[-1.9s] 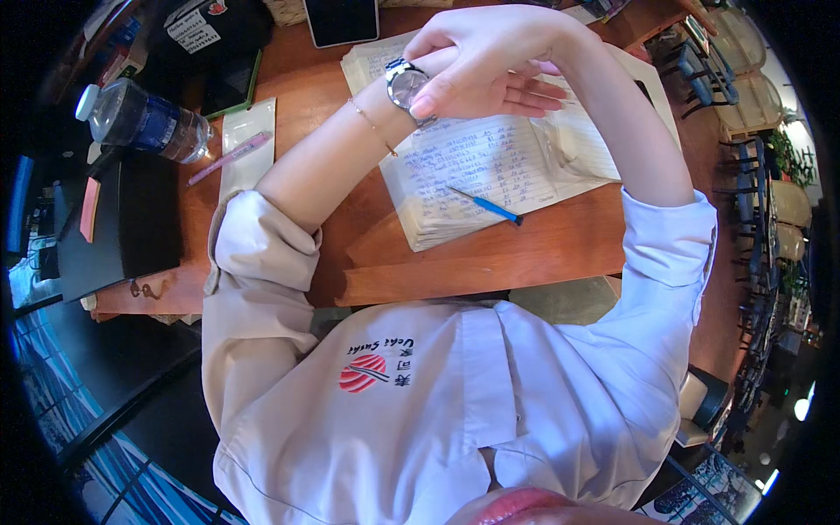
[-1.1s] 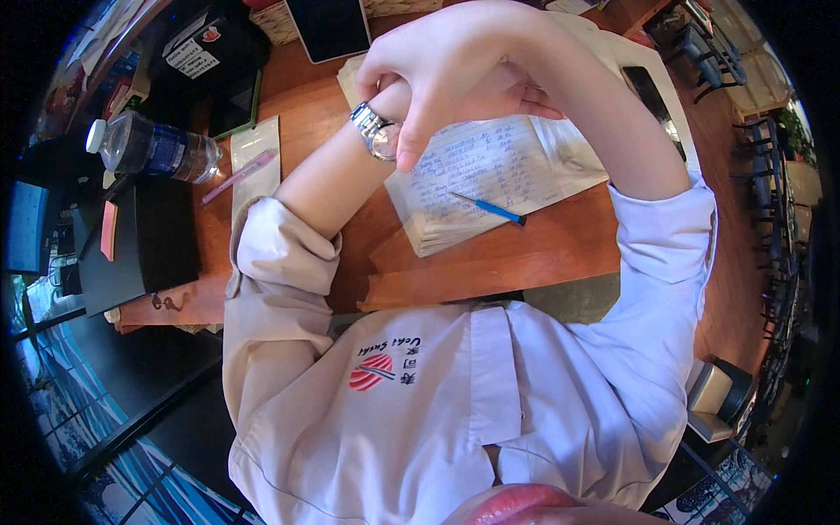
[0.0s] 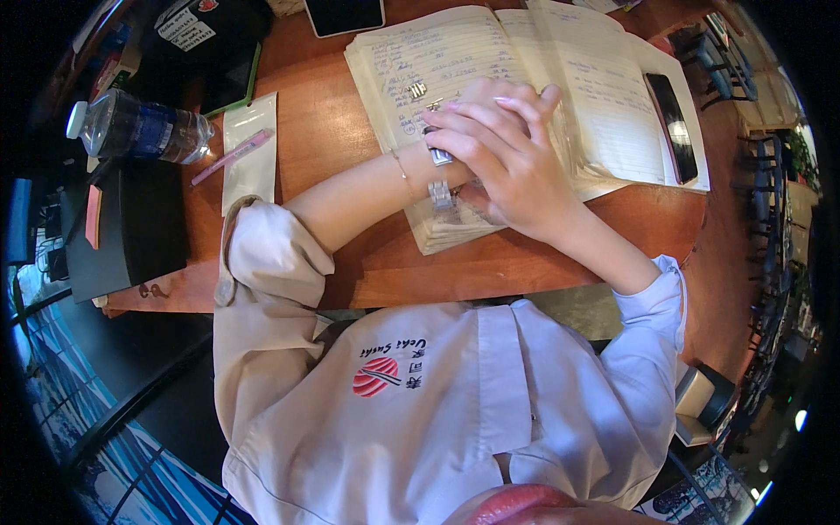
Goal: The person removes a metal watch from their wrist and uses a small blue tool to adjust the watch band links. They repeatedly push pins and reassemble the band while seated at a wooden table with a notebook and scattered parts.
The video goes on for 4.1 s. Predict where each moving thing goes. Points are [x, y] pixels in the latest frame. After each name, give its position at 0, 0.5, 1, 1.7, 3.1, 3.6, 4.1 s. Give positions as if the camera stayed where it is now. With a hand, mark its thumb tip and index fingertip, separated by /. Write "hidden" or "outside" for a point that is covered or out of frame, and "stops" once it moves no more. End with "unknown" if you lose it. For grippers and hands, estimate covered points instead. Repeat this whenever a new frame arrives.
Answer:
silver metal wristwatch: [438, 148] [436, 156] [471, 114] [446, 174] [451, 173] [452, 169] [448, 158]
left hand: [545, 163]/[559, 124] [535, 156]/[548, 132] [511, 223]/[525, 178] [365, 225]/[375, 167] [377, 208]/[376, 186] [374, 196]/[370, 180] [379, 152]/[374, 148]
right hand: [458, 183]/[431, 137] [454, 174]/[429, 129] [481, 86]/[470, 92] [526, 166]/[530, 144] [531, 166]/[537, 146] [530, 162]/[531, 143] [528, 172]/[532, 150]

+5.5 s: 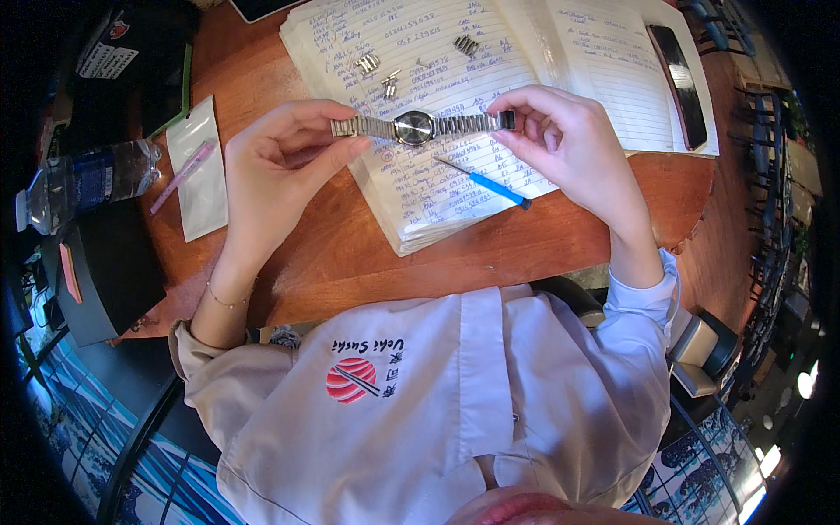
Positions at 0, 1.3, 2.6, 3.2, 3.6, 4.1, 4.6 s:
silver metal wristwatch: [413, 127] [424, 127] [413, 141] [416, 135] [410, 132] [396, 123] [404, 121]
metal watch clasp section: [501, 121] [464, 117] [459, 133] [451, 125] [443, 120] hidden hidden
left hand: [357, 147]/[348, 114] [416, 149]/[426, 108] [420, 155]/[423, 125] [418, 151]/[415, 115] [409, 149]/[407, 110] [352, 85]/[358, 65] [372, 91]/[381, 69]
right hand: [499, 137]/[493, 109] [468, 142]/[472, 103] [463, 149]/[439, 116] [457, 146]/[436, 114] [448, 140]/[430, 110] [402, 84]/[391, 67] [404, 85]/[395, 79]

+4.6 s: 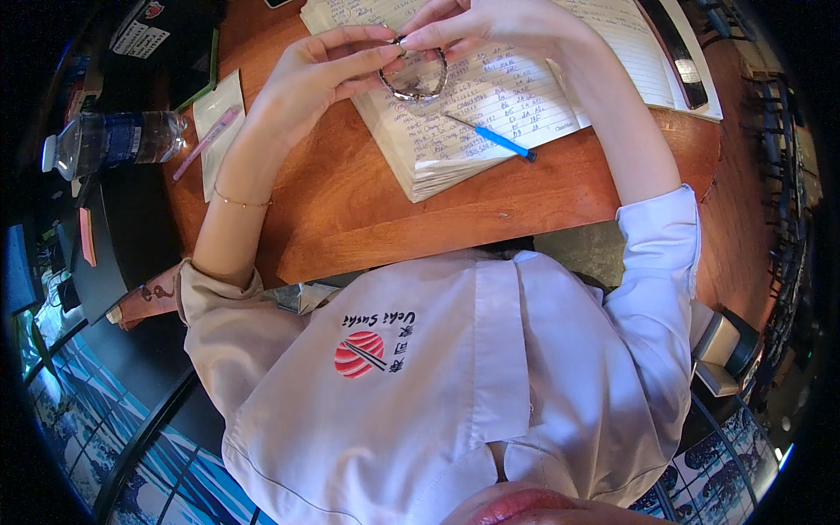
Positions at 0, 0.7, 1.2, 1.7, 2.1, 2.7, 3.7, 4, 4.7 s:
silver metal wristwatch: [413, 81] [415, 96] [410, 103] [451, 92] [443, 91] [439, 97] [446, 117] [443, 108] [432, 100]
metal watch clasp section: hidden [503, 71] [503, 76] [510, 83] [519, 84] [531, 91] [514, 117] [511, 104] [533, 91]
small metal link pin: hidden hidden hidden hidden hidden hidden [483, 80] [468, 43] [468, 43]
left hand: [383, 54]/[391, 40] [375, 130]/[379, 96] [350, 143]/[353, 115] [454, 103]/[449, 75] [462, 94]/[458, 80] [462, 89]/[463, 82] [469, 118]/[471, 111] [467, 109]/[471, 105] [465, 95]/[466, 88]
right hand: [411, 46]/[404, 47] [510, 85]/[488, 55] [506, 109]/[493, 76] [493, 97]/[494, 71] [503, 92]/[494, 71] [503, 91]/[502, 85] [495, 81]/[498, 74] [500, 46]/[494, 31] [504, 88]/[502, 85]

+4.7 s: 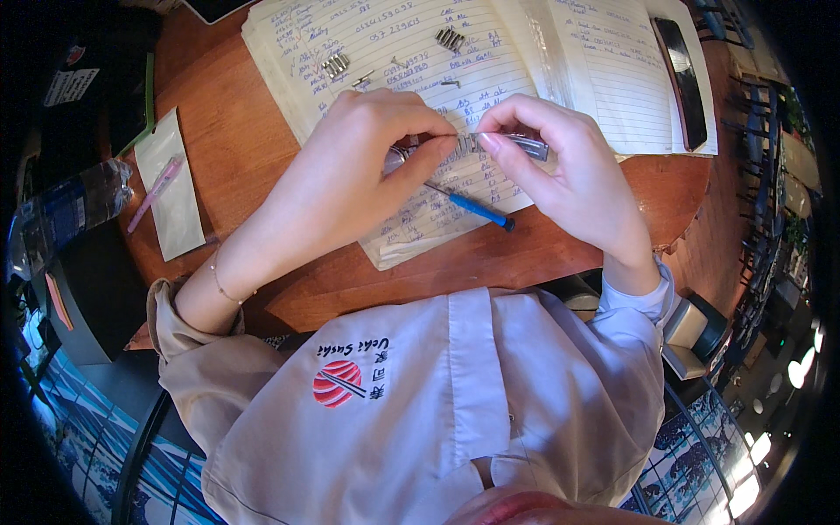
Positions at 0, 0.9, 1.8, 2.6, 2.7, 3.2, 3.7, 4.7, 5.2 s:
silver metal wristwatch: [402, 154] [404, 164] [405, 152] [384, 152] [382, 146] [415, 180] [392, 203] [436, 181] [428, 187]
small blue screwdriver: [470, 206] [470, 206] [470, 206] [470, 206] [470, 206] [512, 206] [492, 196] [471, 190] [486, 198]
metal watch clasp section: [522, 146] [512, 146] [511, 122] stops
left hand: [441, 150]/[442, 138] [435, 148]/[433, 141] [440, 145]/[438, 136] [421, 141]/[422, 121] [414, 143]/[416, 125] [417, 186]/[423, 157] [405, 229]/[424, 185] [411, 250]/[428, 201] [412, 242]/[434, 196]
right hand: [488, 142]/[486, 134] [470, 143]/[471, 135] [490, 119]/[492, 106] [489, 194]/[518, 174] [457, 223]/[482, 194] [488, 201]/[499, 185] [483, 193]/[477, 175] [463, 182]/[466, 181] [459, 176]/[472, 187]

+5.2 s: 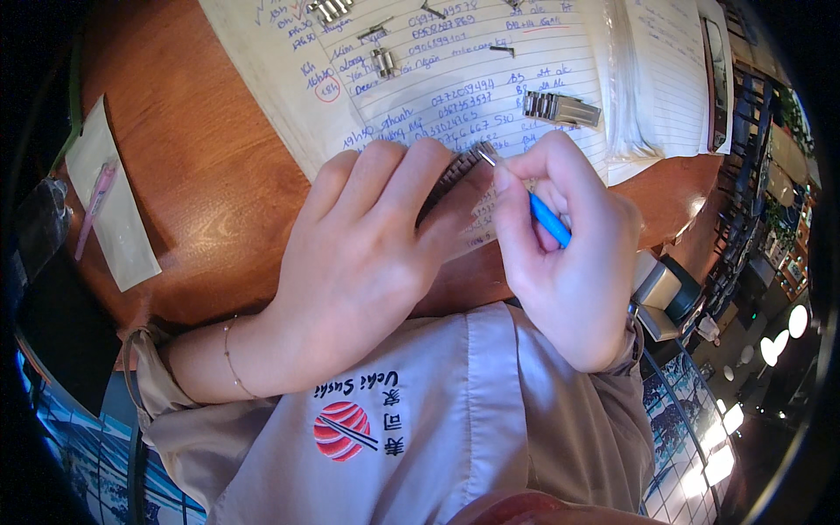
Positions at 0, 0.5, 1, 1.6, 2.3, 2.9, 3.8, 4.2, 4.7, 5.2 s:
silver metal wristwatch: [449, 177] [457, 171] [464, 169] [466, 167] [463, 160] [467, 154] [459, 154] [451, 157] [427, 179] hidden
small blue screwdriver: [537, 207] [538, 205] [543, 204] [551, 204] [526, 180] [542, 187] [530, 186] [518, 187] hidden hidden
left hand: [428, 246]/[458, 190] [438, 254]/[461, 199] [439, 257]/[468, 190] [440, 257]/[464, 187] [439, 254]/[457, 187] [444, 250]/[454, 187] [432, 250]/[452, 190] [436, 242]/[447, 193] [429, 228]/[456, 177] [404, 212]/[430, 174]
right hand: [500, 172]/[515, 188] [501, 170]/[524, 188] [502, 174]/[528, 184] [494, 169]/[529, 190] [488, 149]/[528, 170] [488, 153]/[528, 178] [481, 154]/[520, 170] [470, 155]/[509, 180] [480, 137]/[507, 150] [450, 150]/[461, 156]

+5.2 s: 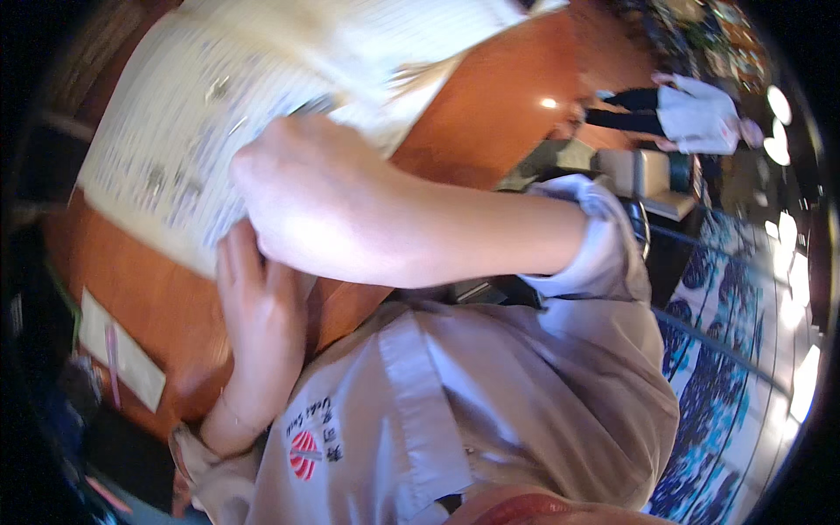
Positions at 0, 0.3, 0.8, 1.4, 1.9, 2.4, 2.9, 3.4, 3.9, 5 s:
silver metal wristwatch: hidden hidden hidden [279, 196] [275, 203] [271, 205] [291, 240] stops
small blue screwdriver: hidden hidden hidden [310, 169] [302, 176] [305, 167] [288, 141] [288, 187] [288, 199] [294, 213]
left hand: [291, 262]/[286, 226] [274, 252]/[264, 223] [285, 240]/[284, 203] [318, 248]/[286, 199] [314, 254]/[284, 205] [313, 251]/[284, 207] [298, 267]/[285, 228] [302, 248]/[287, 228] [295, 248]/[288, 224] [294, 251]/[287, 226]
right hand: [277, 205]/[291, 202] [262, 211]/[268, 200] [277, 202]/[281, 190] [288, 185]/[302, 162] [277, 187]/[300, 167] [285, 183]/[304, 171] [287, 159]/[277, 156] [335, 193]/[316, 196] [328, 203]/[314, 204] [330, 212]/[315, 208]

